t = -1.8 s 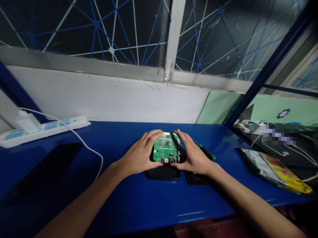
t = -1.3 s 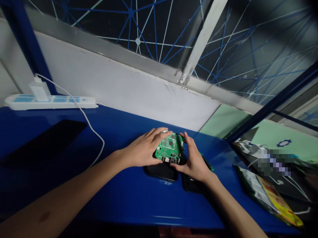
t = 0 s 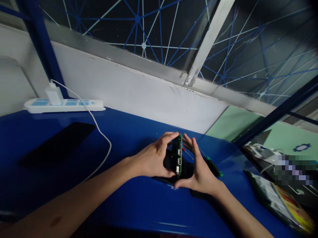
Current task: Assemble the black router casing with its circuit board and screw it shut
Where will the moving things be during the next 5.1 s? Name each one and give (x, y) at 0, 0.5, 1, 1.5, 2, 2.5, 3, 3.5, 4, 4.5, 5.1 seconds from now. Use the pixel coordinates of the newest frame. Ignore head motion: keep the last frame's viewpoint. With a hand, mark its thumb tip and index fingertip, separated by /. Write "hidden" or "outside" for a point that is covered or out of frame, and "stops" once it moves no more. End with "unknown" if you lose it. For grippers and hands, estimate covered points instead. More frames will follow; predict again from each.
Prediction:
green circuit board: (179, 156) (176, 152) (177, 149) (174, 151) (174, 152) (174, 153) (173, 152) (176, 154) (177, 155) (177, 149) (175, 148)
left hand: (174, 174)/(177, 133) (175, 177)/(173, 130) (168, 162)/(174, 130) (166, 163)/(178, 133) (166, 164)/(177, 134) (166, 165)/(178, 135) (167, 165)/(178, 136) (169, 165)/(184, 140) (175, 178)/(177, 131) (175, 171)/(173, 127) (166, 160)/(177, 130)
right hand: (174, 187)/(193, 138) (176, 173)/(194, 135) (180, 165)/(197, 134) (178, 166)/(194, 135) (178, 167)/(192, 136) (178, 168)/(193, 136) (178, 167)/(192, 136) (178, 166)/(192, 138) (174, 181)/(190, 137) (178, 169)/(195, 135) (181, 163)/(195, 134)

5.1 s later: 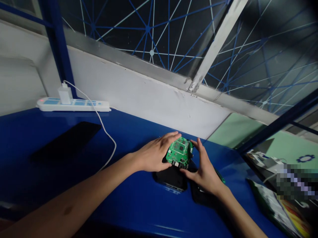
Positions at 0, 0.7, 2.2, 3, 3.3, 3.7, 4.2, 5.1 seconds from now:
green circuit board: (178, 152) (178, 155) (176, 159) (173, 167) (173, 167) (172, 167) stops
left hand: (169, 164)/(181, 134) (167, 166)/(182, 139) (169, 178)/(174, 134) (164, 189)/(173, 142) (164, 189)/(172, 145) (164, 188)/(169, 154) (162, 187)/(166, 157) (163, 186)/(166, 159)
right hand: (183, 168)/(199, 139) (183, 170)/(197, 141) (189, 171)/(195, 141) (187, 178)/(191, 143) (186, 179)/(189, 144) (186, 179)/(185, 147) (185, 179)/(182, 150) (185, 179)/(182, 151)

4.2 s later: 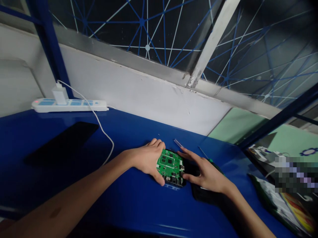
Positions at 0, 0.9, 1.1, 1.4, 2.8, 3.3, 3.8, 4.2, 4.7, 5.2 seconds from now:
green circuit board: (170, 166) (170, 167) (171, 167) (172, 169) (168, 175) stops
black router cover with white label: (205, 190) (205, 190) (205, 190) (206, 185) (176, 150) (173, 154) (174, 150) (173, 150) (175, 151) (175, 153)
left hand: (162, 185)/(165, 155) (162, 185)/(165, 157) (167, 186)/(170, 158) (170, 187)/(171, 159) (174, 174)/(176, 131) (169, 174)/(182, 137) (167, 165)/(179, 134) (168, 166)/(178, 134) (169, 168)/(179, 134) (169, 167)/(184, 140)
right hand: (185, 177)/(181, 147) (185, 177)/(181, 149) (184, 175)/(181, 147) (198, 177)/(194, 153) (175, 165)/(186, 132) (171, 168)/(182, 135) (174, 167)/(188, 133) (175, 166)/(190, 132) (176, 169)/(194, 131) (173, 169)/(192, 133)

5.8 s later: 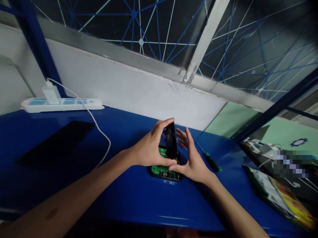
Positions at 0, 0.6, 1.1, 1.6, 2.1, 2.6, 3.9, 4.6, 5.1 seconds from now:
black router cover with white label: (171, 141) (172, 146) (171, 144) (172, 147) (171, 152) (171, 156) (170, 161) stops
left hand: (175, 164)/(174, 119) (174, 171)/(172, 123) (172, 167)/(170, 123) (164, 164)/(170, 125) (161, 171)/(170, 132) (160, 180)/(172, 142) (162, 187)/(168, 146) (164, 177)/(166, 143) (165, 178)/(166, 147)
right hand: (169, 171)/(187, 128) (170, 172)/(183, 129) (171, 167)/(187, 127) (172, 168)/(186, 127) (172, 174)/(181, 130) (173, 179)/(176, 134) (174, 186)/(174, 139) (172, 184)/(174, 142) (176, 152)/(176, 137)

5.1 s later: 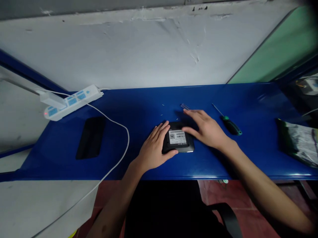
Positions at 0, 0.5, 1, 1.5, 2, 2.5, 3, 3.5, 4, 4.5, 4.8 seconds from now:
screwdriver with clear and red handle: (185, 107) (192, 100) (200, 105) (196, 106) (197, 107) (197, 109) (197, 109) (196, 109) (193, 108) (190, 103) (179, 97)
small silver screw: hidden (177, 119) (177, 119) (178, 119) (183, 123) (185, 127) hidden hidden hidden hidden hidden
left hand: (176, 151)/(173, 126) (178, 155)/(172, 128) (176, 159)/(171, 131) (176, 159)/(171, 131) (174, 156)/(171, 131) stops
right hand: (183, 130)/(183, 111) (193, 105)/(195, 90) (204, 102)/(211, 87) (198, 105)/(206, 90) (203, 100)/(206, 93) (201, 102)/(202, 93) (201, 102)/(202, 93) (197, 103)/(200, 93) (196, 103)/(201, 96) (195, 98)/(202, 90) (182, 93)/(188, 88)

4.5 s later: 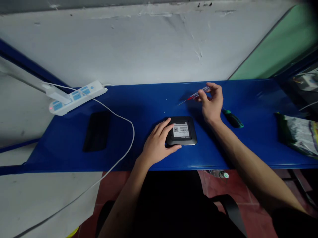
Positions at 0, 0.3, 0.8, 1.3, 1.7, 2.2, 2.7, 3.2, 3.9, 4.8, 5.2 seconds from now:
screwdriver with clear and red handle: (194, 96) (183, 91) (183, 93) (183, 93) (184, 93) (192, 109) (207, 127) (210, 127) (199, 126) (199, 121) (197, 123)
small silver screw: (167, 99) (167, 99) (167, 100) (168, 101) (168, 99) (178, 117) (190, 137) (194, 136) hidden hidden hidden
right hand: (199, 92)/(205, 84) (187, 87)/(192, 83) (187, 89)/(193, 85) (187, 90)/(193, 86) (188, 89)/(194, 86) (198, 105)/(202, 100) (214, 124)/(215, 117) (218, 124)/(220, 117) (205, 122)/(207, 115) (207, 117)/(211, 108) (203, 118)/(207, 110)

